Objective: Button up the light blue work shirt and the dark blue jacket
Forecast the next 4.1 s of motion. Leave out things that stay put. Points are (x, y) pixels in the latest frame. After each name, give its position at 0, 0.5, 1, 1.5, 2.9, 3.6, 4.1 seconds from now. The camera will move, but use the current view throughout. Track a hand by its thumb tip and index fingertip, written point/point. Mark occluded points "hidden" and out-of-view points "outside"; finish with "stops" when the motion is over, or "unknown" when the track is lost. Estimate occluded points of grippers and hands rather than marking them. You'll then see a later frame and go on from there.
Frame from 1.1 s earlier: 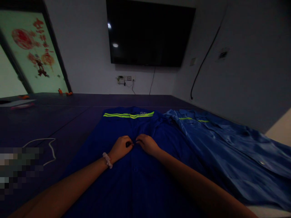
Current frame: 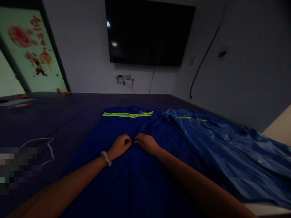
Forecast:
left hand: (130, 143)/(132, 145) (130, 143)/(133, 145) (130, 144)/(133, 146) (131, 143)/(133, 145) (135, 144)/(132, 148) (137, 170)/(131, 172) (138, 169)/(132, 170)
right hand: (135, 142)/(134, 141) (136, 142)/(135, 141) (135, 141)/(135, 141) (136, 140)/(136, 141) (138, 139)/(137, 140) (135, 151)/(139, 154) (135, 174)/(138, 172)

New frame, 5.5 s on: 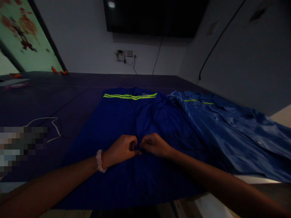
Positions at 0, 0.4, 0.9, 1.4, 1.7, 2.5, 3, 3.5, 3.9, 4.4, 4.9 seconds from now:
left hand: (142, 154)/(136, 150) (141, 151)/(133, 152) (140, 151)/(133, 152) (139, 150)/(132, 153) (139, 150)/(132, 153) (138, 149)/(134, 152) (138, 148)/(134, 151) (145, 158)/(135, 159) (146, 168)/(136, 165) (144, 166)/(135, 163) (143, 163)/(139, 165)
right hand: (141, 146)/(142, 150) (141, 146)/(142, 150) (144, 144)/(136, 139) (143, 148)/(137, 145) (143, 147)/(139, 144) (144, 148)/(140, 146) (144, 150)/(140, 147) (146, 140)/(143, 138) (149, 132)/(146, 131) (143, 153)/(150, 154) (141, 173)/(145, 167)

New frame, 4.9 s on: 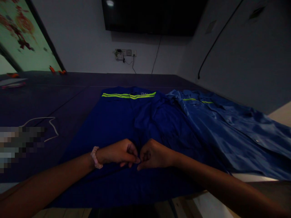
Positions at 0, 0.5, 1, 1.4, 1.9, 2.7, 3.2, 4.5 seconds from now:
left hand: (141, 163)/(137, 165) (142, 167)/(135, 166) (145, 177)/(134, 170) (144, 173)/(134, 167) (144, 175)/(132, 168) (143, 174)/(132, 171) (140, 170)/(131, 171) (140, 171)/(132, 174)
right hand: (139, 173)/(143, 167) (141, 172)/(146, 169) (141, 167)/(146, 170) (139, 156)/(139, 155) (143, 173)/(138, 160) (144, 177)/(141, 168) (143, 170)/(140, 168) (146, 170)/(145, 169)

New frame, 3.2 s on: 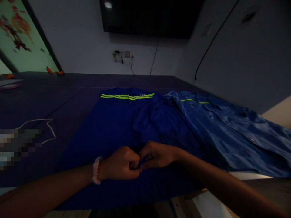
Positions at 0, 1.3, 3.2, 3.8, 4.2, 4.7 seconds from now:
dark blue jacket with neon stripes: (134, 135) (133, 135) (133, 128) (132, 125) (134, 124) (134, 124)
right hand: (142, 171)/(139, 169) (145, 171)/(144, 170) (173, 180)/(150, 175) (129, 103)/(131, 102) (133, 100)/(133, 101) (137, 100)/(136, 100)

